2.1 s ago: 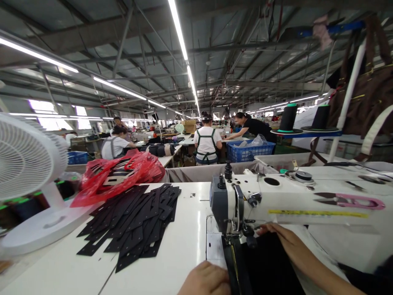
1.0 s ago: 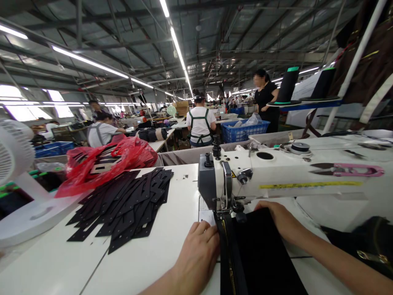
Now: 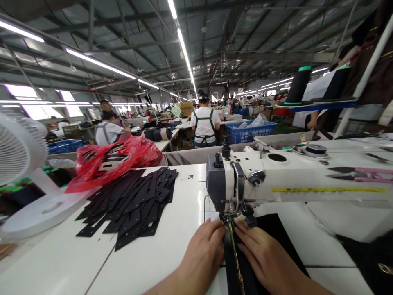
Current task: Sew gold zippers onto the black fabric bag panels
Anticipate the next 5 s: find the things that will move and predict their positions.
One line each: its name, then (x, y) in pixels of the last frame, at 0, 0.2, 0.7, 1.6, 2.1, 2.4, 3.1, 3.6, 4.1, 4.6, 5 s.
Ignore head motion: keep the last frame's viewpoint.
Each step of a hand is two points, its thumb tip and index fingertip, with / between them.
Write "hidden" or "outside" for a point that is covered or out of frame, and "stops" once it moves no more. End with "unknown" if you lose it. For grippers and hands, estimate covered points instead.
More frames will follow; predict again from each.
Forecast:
black fabric panel with gold zipper: (261, 258) (261, 258) (259, 257) (264, 259) (267, 257) (265, 251) (256, 238) (256, 239) (257, 236) (258, 239) (256, 233)
left hand: (220, 243)/(229, 231) (228, 245)/(236, 240) (230, 244)/(236, 242) (229, 255)/(236, 248) (231, 261)/(234, 254) (230, 253)/(234, 249) (229, 233)/(231, 233) (231, 241)/(236, 236) (228, 241)/(234, 236) (227, 247)/(235, 239) (224, 249)/(237, 244)
right hand: (243, 244)/(232, 229) (244, 245)/(233, 230) (245, 245)/(231, 231) (248, 255)/(239, 250) (245, 266)/(233, 241) (243, 258)/(232, 235) (238, 229)/(227, 223) (237, 227)/(229, 221) (236, 226)/(230, 219) (230, 215)/(236, 217) (233, 260)/(236, 237)

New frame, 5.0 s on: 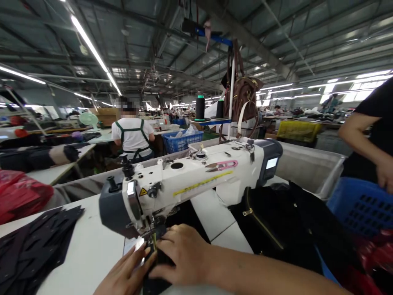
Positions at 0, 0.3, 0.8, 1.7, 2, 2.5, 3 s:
black fabric panel with gold zipper: (178, 234) (178, 226) (178, 221) (180, 227) (179, 224) (179, 225) (179, 221)
left hand: (144, 271)/(159, 256) (138, 287)/(156, 260) (152, 264)/(154, 264) (151, 258)/(156, 257) (150, 251)/(157, 250) (147, 258)/(153, 257) (153, 248)/(153, 250)
right hand: (156, 275)/(161, 249) (166, 257)/(164, 265) (164, 258)/(151, 264) (166, 255)/(153, 257) (166, 246)/(150, 250) (166, 248)/(155, 251) (166, 236)/(153, 242)

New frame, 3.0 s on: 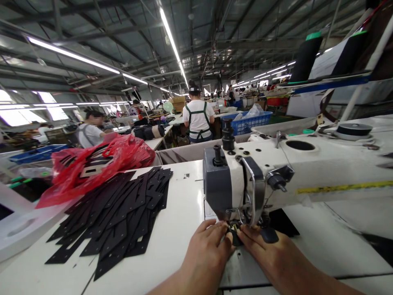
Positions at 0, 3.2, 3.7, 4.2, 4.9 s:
black fabric panel with gold zipper: (270, 225) (292, 262) (299, 266) (295, 279) (294, 284)
left hand: (236, 241)/(235, 242) outside outside/(305, 284) (230, 254)/(235, 245) (228, 246)/(232, 239)

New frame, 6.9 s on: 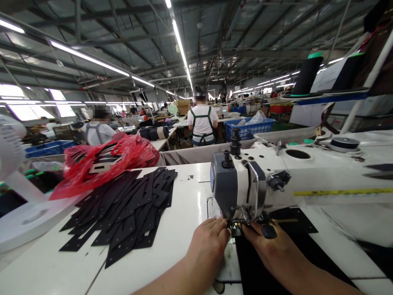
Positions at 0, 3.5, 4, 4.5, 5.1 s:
black fabric panel with gold zipper: (378, 256) outside hidden outside hidden
black slotted zipper trim strip: hidden (183, 293) outside stops
left hand: (231, 233)/(232, 236) outside/(195, 294) unknown
right hand: (252, 232)/(237, 229) outside outside outside outside

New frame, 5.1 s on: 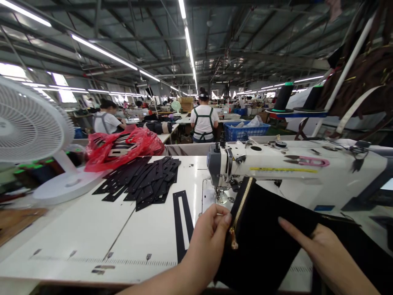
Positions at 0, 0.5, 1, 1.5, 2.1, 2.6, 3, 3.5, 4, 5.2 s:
black fabric panel with gold zipper: (267, 238) (274, 255) (252, 242) (253, 236) (251, 233) (247, 227) (248, 231) (246, 231) (247, 227) (247, 220)
black slotted zipper trim strip: (183, 224) (183, 224) (183, 224) (183, 224) (183, 224) (183, 238) (177, 242) (224, 232) (223, 228) (224, 220)
left hand: (235, 211)/(230, 222) (258, 240)/(252, 250) (225, 264)/(224, 260) (234, 260)/(228, 209) (235, 259)/(227, 206) (174, 274)/(186, 231) (170, 236)/(182, 226) (219, 218)/(223, 214) (217, 216)/(222, 213) (221, 217)/(222, 218)
right hand: (285, 220)/(275, 217) (274, 206)/(266, 207) (222, 203)/(227, 208) (258, 204)/(267, 214) (235, 248)/(232, 212) (232, 230)/(223, 209) (233, 220)/(223, 208) (233, 224)/(222, 207) (236, 234)/(218, 207) (234, 228)/(222, 208)

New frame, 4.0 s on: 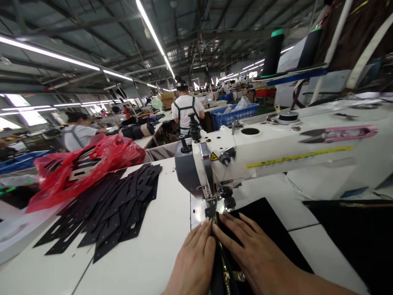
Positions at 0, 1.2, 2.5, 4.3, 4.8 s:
black fabric panel with gold zipper: (258, 250) (255, 242) (250, 222) (252, 224) (251, 215)
black slotted zipper trim strip: (223, 258) (224, 246) (224, 234) (223, 237) (223, 228)
left hand: (211, 244)/(219, 234) (217, 245)/(220, 242) (216, 226)/(219, 228) (216, 236)/(220, 233) (216, 216)/(218, 219)
right hand: (244, 260)/(212, 227) (239, 253)/(217, 230) (239, 235)/(220, 217) unknown

